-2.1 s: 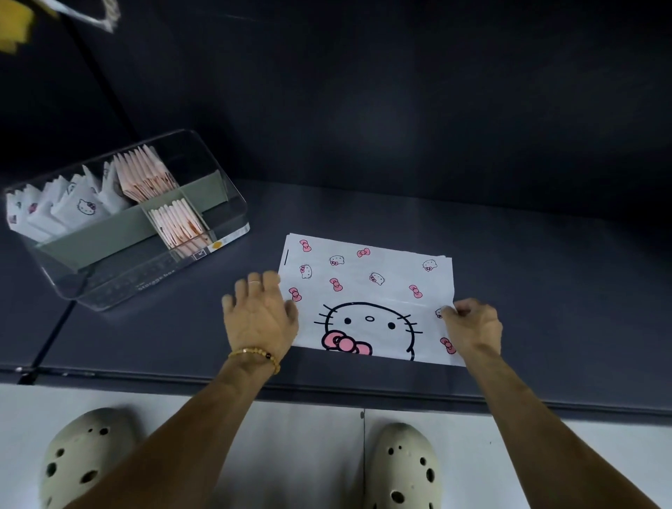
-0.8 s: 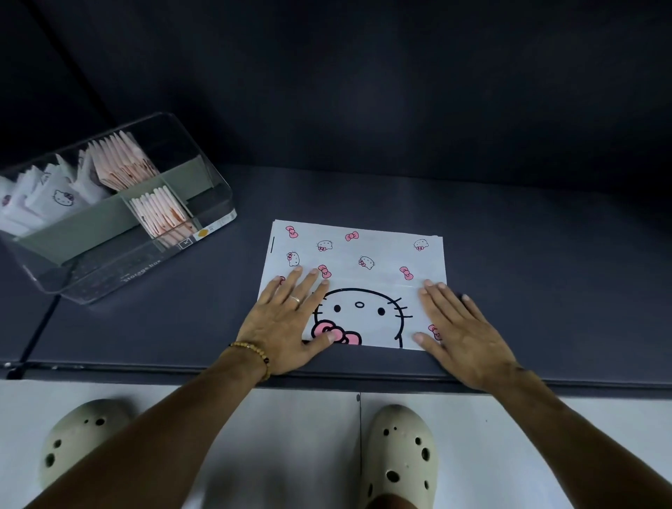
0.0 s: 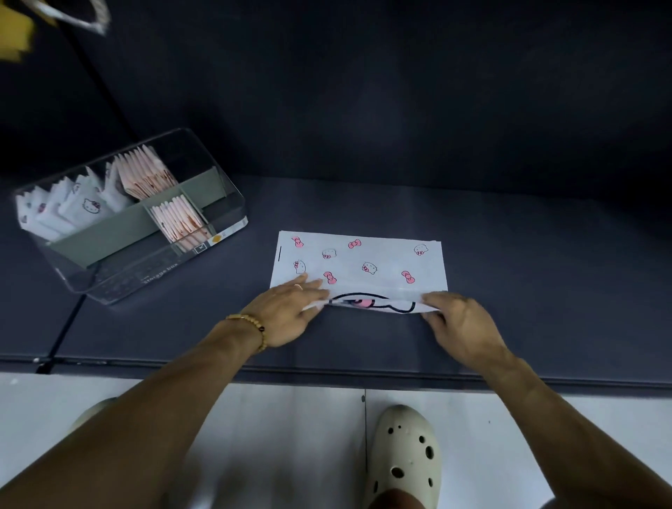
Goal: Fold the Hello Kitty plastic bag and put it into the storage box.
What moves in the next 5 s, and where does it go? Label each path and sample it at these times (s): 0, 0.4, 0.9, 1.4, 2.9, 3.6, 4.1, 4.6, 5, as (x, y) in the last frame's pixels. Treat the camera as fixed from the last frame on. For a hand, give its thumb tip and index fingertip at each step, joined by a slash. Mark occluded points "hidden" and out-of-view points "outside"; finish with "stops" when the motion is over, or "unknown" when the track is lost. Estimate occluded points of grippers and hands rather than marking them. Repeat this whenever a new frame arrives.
white Hello Kitty plastic bag: (359, 275) (352, 305) (349, 303) (349, 303) (340, 295) (334, 285) (322, 283) (321, 291) (325, 294)
left hand: (318, 303)/(330, 288) (276, 287)/(267, 300) (276, 285)/(251, 290) (299, 320)/(297, 275) (305, 337)/(283, 289) (292, 327)/(276, 346) (297, 308)/(287, 329) (303, 312)/(290, 308) (311, 305)/(311, 277)
right hand: (428, 314)/(423, 308) (431, 301)/(440, 314) (425, 291)/(432, 304) (428, 291)/(440, 287) (357, 332)/(361, 312) (330, 334)/(332, 328) (348, 294)/(354, 306) (349, 292)/(353, 301) (362, 277)/(371, 263)

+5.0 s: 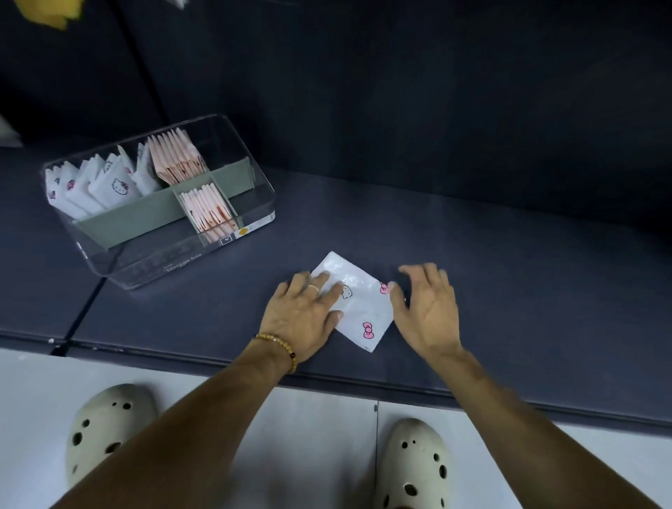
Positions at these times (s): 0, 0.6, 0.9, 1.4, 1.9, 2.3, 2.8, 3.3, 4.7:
white Hello Kitty plastic bag: (352, 300) (342, 290) (358, 301) (343, 332) (338, 347) (336, 326) (342, 320) (332, 320) (314, 308)
left hand: (337, 310)/(337, 281) (370, 317)/(387, 288) (356, 307)/(351, 259) (326, 311)/(333, 283) (336, 410)/(324, 349) (312, 323)/(298, 338) (334, 324)/(336, 291) (357, 319)/(355, 288) (311, 303)/(301, 296)
right hand: (392, 287)/(402, 272) (374, 329)/(396, 291) (373, 329)/(395, 291) (373, 366)/(384, 354) (362, 398)/(359, 352) (359, 319)/(371, 337) (356, 303)/(369, 313) (366, 321)/(364, 295) (343, 301)/(337, 289)

